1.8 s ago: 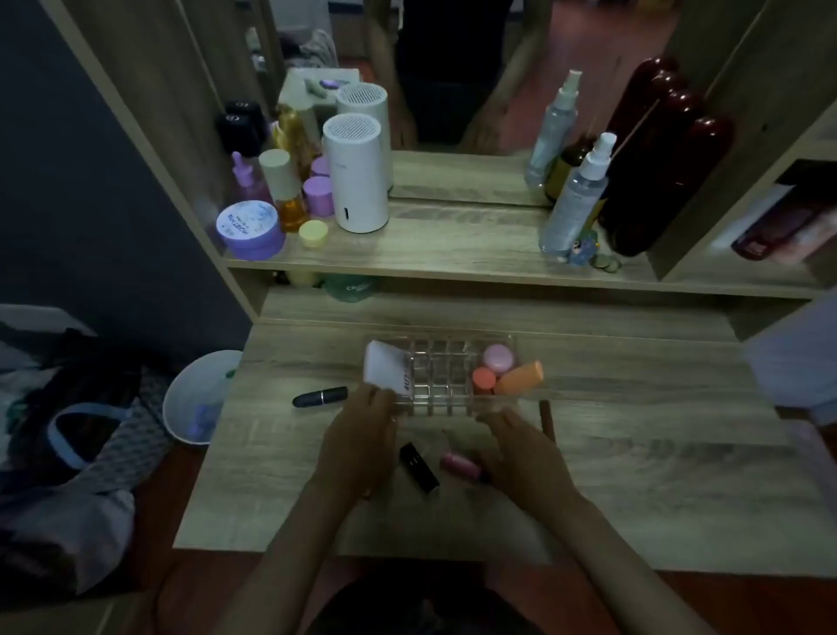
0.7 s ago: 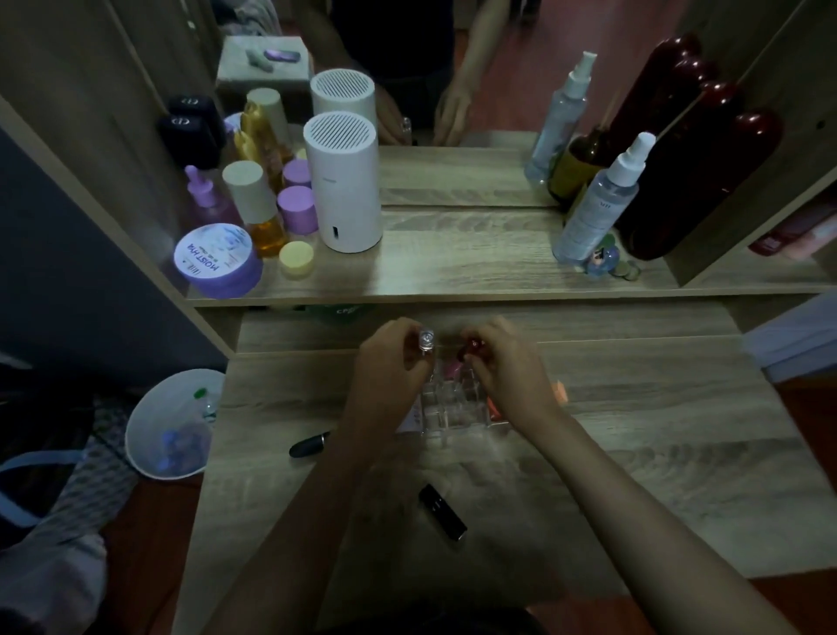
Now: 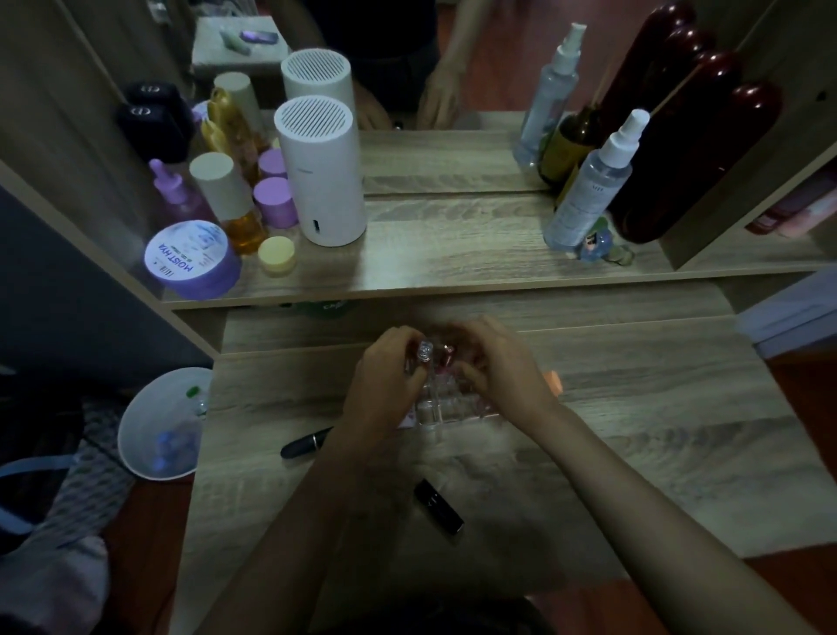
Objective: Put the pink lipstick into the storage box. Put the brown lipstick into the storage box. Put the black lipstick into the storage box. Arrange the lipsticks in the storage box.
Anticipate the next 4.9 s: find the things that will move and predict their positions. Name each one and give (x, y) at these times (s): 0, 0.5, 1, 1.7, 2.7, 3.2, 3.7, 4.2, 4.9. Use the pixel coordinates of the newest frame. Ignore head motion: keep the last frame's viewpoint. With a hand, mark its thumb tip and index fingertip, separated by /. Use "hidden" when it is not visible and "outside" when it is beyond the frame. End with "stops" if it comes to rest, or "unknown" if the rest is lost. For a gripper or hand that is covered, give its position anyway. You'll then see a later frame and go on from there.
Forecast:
slim brown lipstick: hidden (567, 432) (629, 377) (469, 358) (486, 365) (486, 365) (486, 365) (480, 353) (473, 340)
rounded black lipstick: (306, 444) (306, 444) (313, 442) (322, 440) (411, 391) (414, 383) (422, 386) (426, 382) hidden
square black lipstick: (438, 507) (438, 507) (438, 507) (438, 507) (440, 503) (463, 383) (451, 380) stops
left hand: (425, 362)/(427, 346) (449, 362)/(447, 324) (380, 364)/(363, 320) (332, 449)/(325, 419) (408, 398)/(412, 375) (421, 391)/(419, 373) (426, 393)/(429, 378) (431, 390)/(433, 375) (456, 365)/(449, 339)
right hand: (460, 364)/(445, 324) (553, 448)/(555, 398) (615, 371)/(617, 336) (472, 359)/(460, 353) (449, 519)/(438, 483) (475, 399)/(466, 376) (459, 388)/(443, 373) (455, 384)/(449, 365) (471, 347)/(473, 336)

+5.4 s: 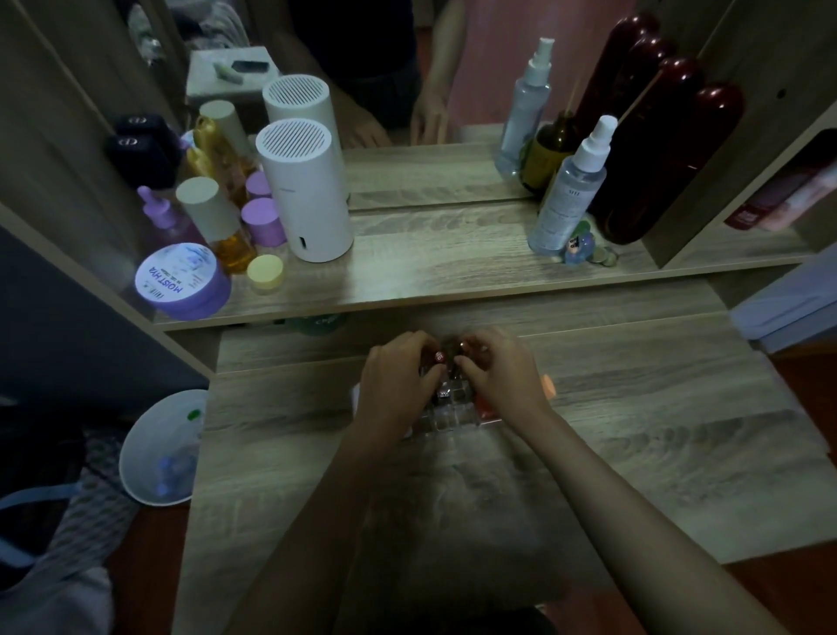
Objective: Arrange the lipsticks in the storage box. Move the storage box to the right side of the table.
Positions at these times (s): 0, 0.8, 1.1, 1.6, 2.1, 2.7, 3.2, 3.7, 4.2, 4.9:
pink lipstick: (438, 359) (438, 363) (438, 363) (438, 363) (438, 363) (438, 363) (438, 363) (438, 363) (438, 363) (457, 360)
slim brown lipstick: (462, 348) (460, 359) (460, 359) (460, 359) (460, 359) (460, 359) (460, 359) (460, 359) (460, 359) (476, 359)
rounded black lipstick: hidden (418, 397) (418, 397) (418, 397) (418, 397) (418, 397) (418, 397) (418, 397) (418, 397) (441, 394)
left hand: (443, 365)/(438, 352) (403, 420)/(383, 395) (408, 413)/(398, 394) (418, 373)/(410, 341) (414, 363)/(415, 341) (414, 375)/(400, 334) (322, 443)/(329, 423) (330, 436)/(357, 421) (325, 436)/(344, 420) (343, 414)/(372, 400)
right hand: (460, 358)/(462, 341) (448, 403)/(443, 376) (453, 400)/(444, 380) (457, 385)/(456, 375) (477, 377)/(476, 369) (544, 342)/(537, 331) (594, 379)/(542, 377) (581, 387)/(535, 382) (581, 385)/(533, 382) (603, 373)/(538, 382)

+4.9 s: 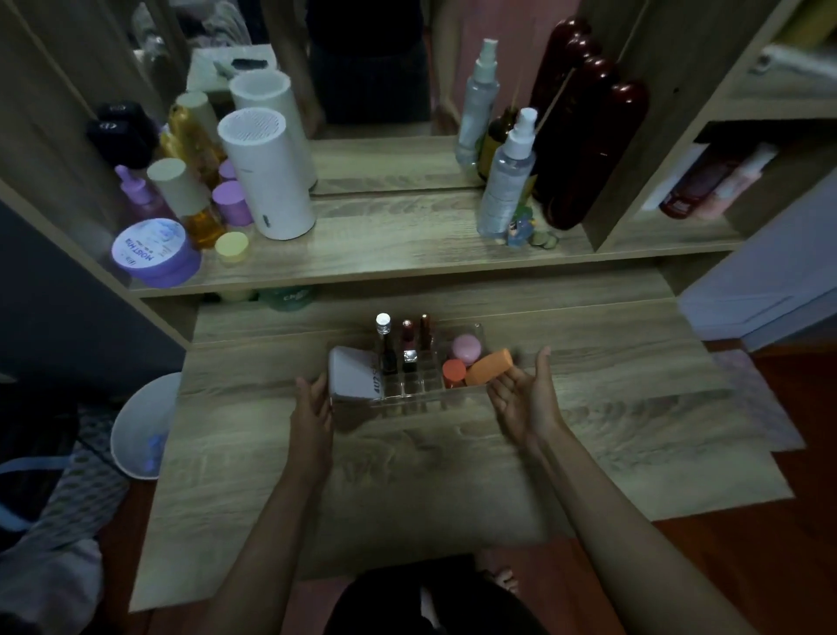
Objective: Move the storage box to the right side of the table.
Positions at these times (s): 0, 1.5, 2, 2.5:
pink lipstick: (408, 333) (661, 309) stops
silver-capped lip gloss: (383, 329) (638, 306) stops
slim brown lipstick: (425, 331) (685, 304) (674, 307) (684, 311)
rounded black lipstick: (388, 360) (641, 334) (632, 335) (632, 335)
square black lipstick: (409, 360) (660, 335) (654, 338) (654, 338)
clear storage box: (408, 369) (649, 346) stops
left hand: (303, 379)/(334, 370) (583, 344)/(607, 345) unknown
right hand: (542, 347)/(489, 358) (782, 314)/(737, 318) (665, 294)/(655, 287) (678, 306)/(667, 295)

